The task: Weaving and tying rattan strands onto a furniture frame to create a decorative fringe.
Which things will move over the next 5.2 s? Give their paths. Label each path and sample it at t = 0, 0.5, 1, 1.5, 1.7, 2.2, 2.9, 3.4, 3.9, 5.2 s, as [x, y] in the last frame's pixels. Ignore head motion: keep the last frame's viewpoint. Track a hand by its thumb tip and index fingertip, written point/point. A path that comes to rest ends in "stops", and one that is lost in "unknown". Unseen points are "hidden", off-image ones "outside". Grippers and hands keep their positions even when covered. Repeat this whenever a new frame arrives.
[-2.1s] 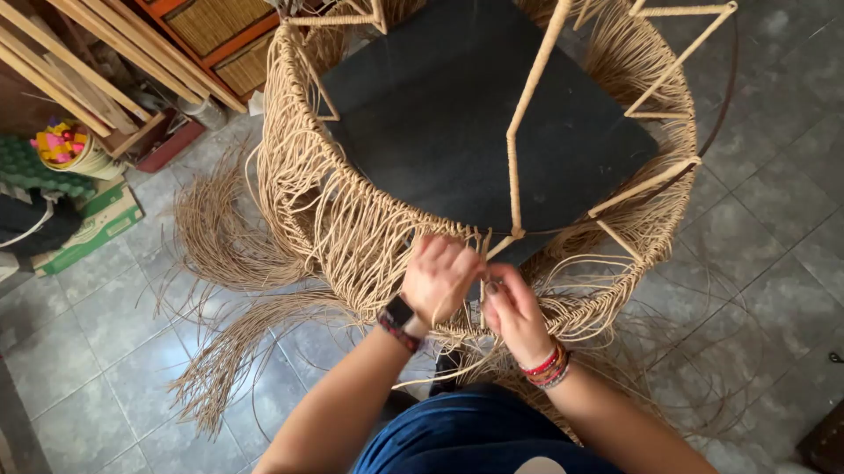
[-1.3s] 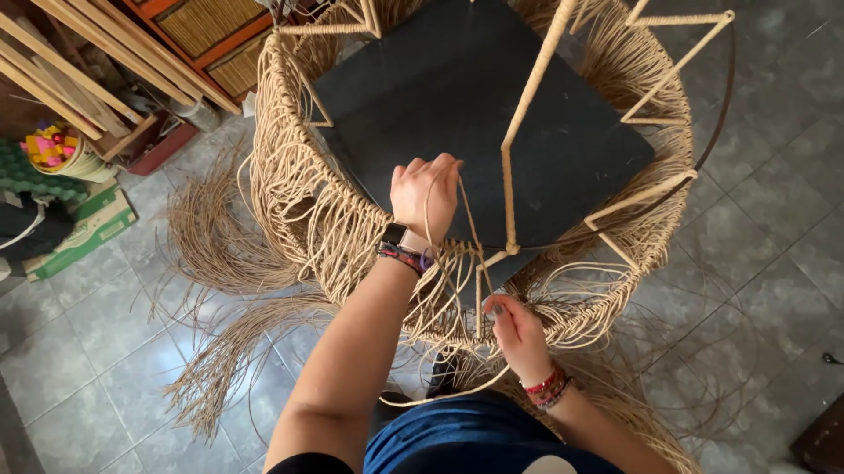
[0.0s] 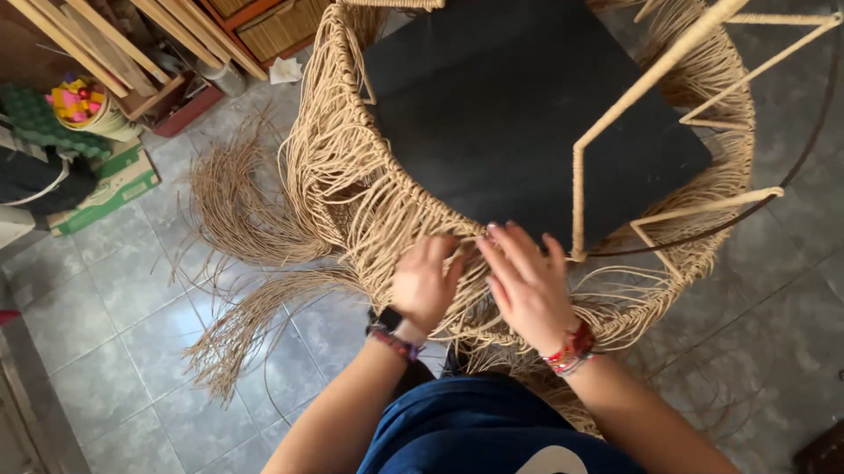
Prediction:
round metal frame with rattan fringe: [525, 145] [521, 134] [501, 133] [496, 128] [493, 124] [492, 125] [504, 123] stops
left hand: [465, 258]/[455, 244] [414, 239]/[417, 234] [381, 199]/[391, 190] [373, 205]/[384, 192] [373, 210]/[385, 195] [372, 195]/[378, 188] [397, 153]/[399, 164] [399, 162]/[408, 179] [404, 166]/[417, 184] [426, 180]/[434, 197]
right hand: [489, 272]/[476, 241] [471, 263]/[462, 245] [418, 222]/[423, 189] [420, 218]/[425, 185] [414, 210]/[411, 174] [409, 221]/[383, 179] [452, 242]/[450, 220] [474, 260]/[478, 229] [472, 261]/[478, 230] [505, 283]/[542, 240]

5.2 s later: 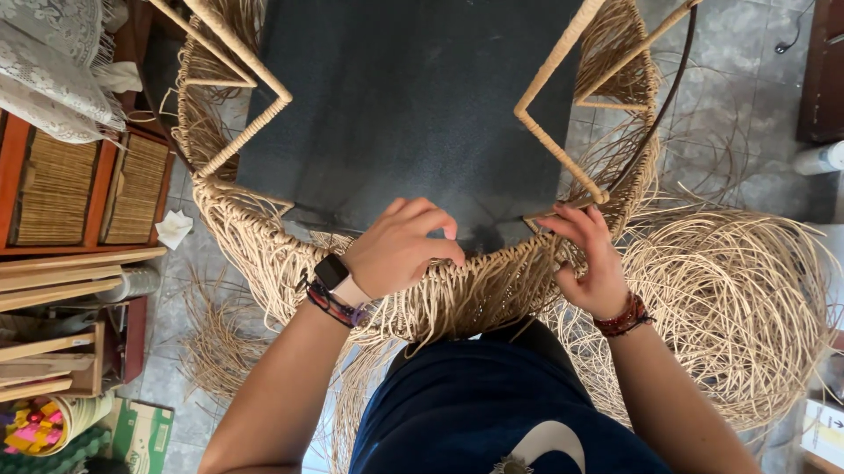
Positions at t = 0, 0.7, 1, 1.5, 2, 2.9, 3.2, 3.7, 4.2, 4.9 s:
round metal frame with rattan fringe: [419, 125] [423, 121] [424, 119] [426, 117] [426, 116] [430, 116] [431, 113] [435, 114] [551, 271] [551, 271]
left hand: [430, 252]/[452, 261] [446, 248]/[473, 256] [453, 243]/[486, 255] [459, 241]/[490, 254] [472, 237]/[500, 250] [504, 223]/[531, 236] [503, 223]/[533, 235] [520, 229]/[565, 233] [619, 337]/[650, 338] [772, 409]/[796, 403]
right hand: [561, 263]/[562, 209] [562, 266]/[558, 213] [562, 264]/[555, 215] [567, 257]/[564, 207] [572, 260]/[569, 207] [571, 261]/[567, 208] [577, 254]/[574, 204] [583, 251]/[567, 216] [615, 349]/[620, 316] [740, 411]/[753, 397]

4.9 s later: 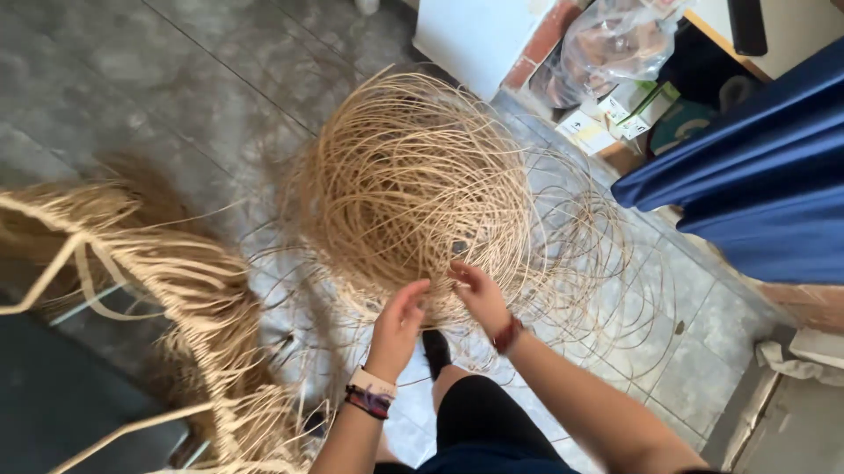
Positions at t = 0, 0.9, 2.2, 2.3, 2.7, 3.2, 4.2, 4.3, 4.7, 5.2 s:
long rattan strand: hidden hidden outside outside [673, 473] [672, 403] [682, 405] [676, 386] [629, 314] [613, 292]
left hand: [418, 310]/[426, 282] [450, 357]/[458, 346] [567, 424]/[587, 421] [587, 415]/[604, 419] outside outside [635, 369]/[654, 370] [680, 406]/[690, 401] [611, 304]/[611, 283] [594, 348]/[600, 345]
right hand: [454, 288]/[451, 265] [450, 234]/[455, 227] outside outside [661, 414]/[635, 417] [740, 411]/[672, 396] [695, 411]/[683, 427] [687, 385]/[666, 394] [646, 325]/[634, 336] [629, 229]/[605, 227]

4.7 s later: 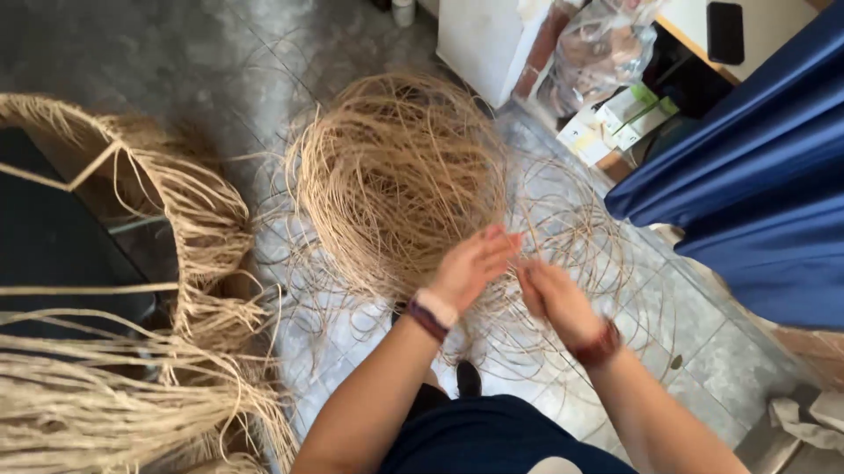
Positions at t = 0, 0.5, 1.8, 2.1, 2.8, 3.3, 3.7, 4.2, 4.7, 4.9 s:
long rattan strand: [517, 257] [503, 234] [537, 298] [535, 309] [540, 336] [523, 354] [528, 353] [532, 366] [561, 381] [533, 363]
left hand: [493, 239]/[505, 227] [485, 287]/[492, 287] [524, 329]/[533, 343] [490, 241]/[507, 245] [526, 338]/[540, 331] [496, 334]/[513, 322] [518, 343]/[532, 329] [489, 342]/[506, 338] [521, 410]/[518, 399] [424, 400]/[410, 408]
right hand: [531, 269]/[519, 278] [517, 174]/[498, 171] [552, 222]/[520, 219] [556, 341]/[543, 362] [542, 366]/[537, 388] [532, 376]/[522, 403] [523, 365]/[518, 390] [568, 375]/[561, 393] [602, 390]/[588, 385] [655, 357]/[652, 366]

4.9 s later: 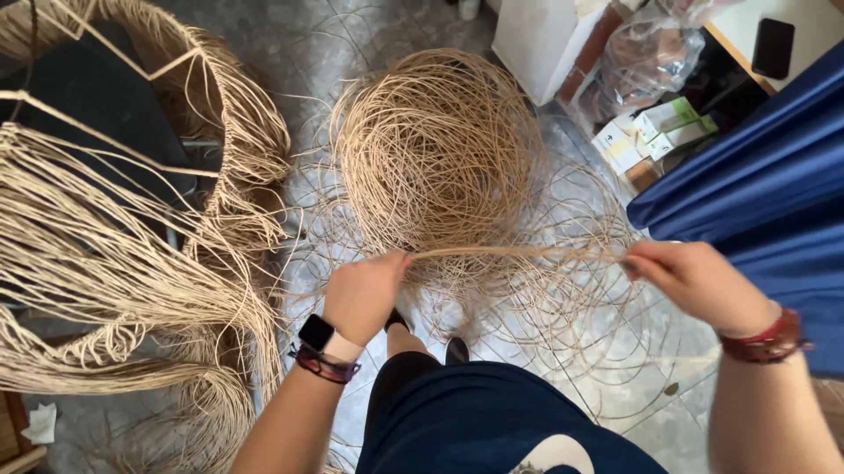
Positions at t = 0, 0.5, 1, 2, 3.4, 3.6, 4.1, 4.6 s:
long rattan strand: [514, 252] [456, 263] [314, 230] [156, 215] [116, 168] [120, 148] [39, 168] [96, 135]
left hand: [408, 265]/[395, 273] [357, 310]/[356, 304] [249, 310]/[255, 310] [160, 227]/[131, 218] [94, 201]/[105, 204] [80, 164]/[63, 160] [139, 151]/[114, 140] [151, 152]/[170, 144]
right hand: [628, 265]/[626, 278] [554, 244]/[564, 256] [411, 209]/[411, 212] [178, 199]/[181, 204] [142, 124]/[138, 145] [119, 109]/[119, 123] [47, 122]/[45, 129] [98, 130]/[74, 137]

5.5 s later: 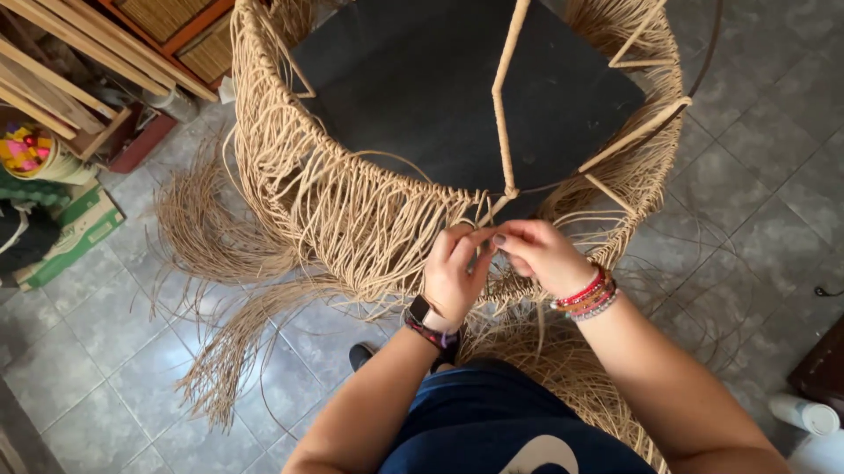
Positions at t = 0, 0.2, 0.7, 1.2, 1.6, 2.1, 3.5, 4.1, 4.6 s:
long rattan strand: [483, 221] [480, 218] [478, 245] [510, 283] [489, 297] [479, 255] [481, 244] [475, 240] [466, 252]
left hand: [491, 246]/[491, 228] [480, 237]/[482, 235] [489, 268]/[495, 261] [520, 360]/[519, 367] [496, 257]/[509, 265] [481, 324]/[493, 338] [465, 344]/[474, 359] [456, 322]/[449, 344] [476, 253]/[467, 245]
right hand: [495, 240]/[490, 246] [499, 229]/[495, 229] [490, 237]/[492, 243] [487, 238]/[488, 242] [485, 239]/[485, 245] [486, 242]/[485, 243] [495, 242]/[490, 242] [482, 237]/[477, 238] [482, 246]/[477, 249]

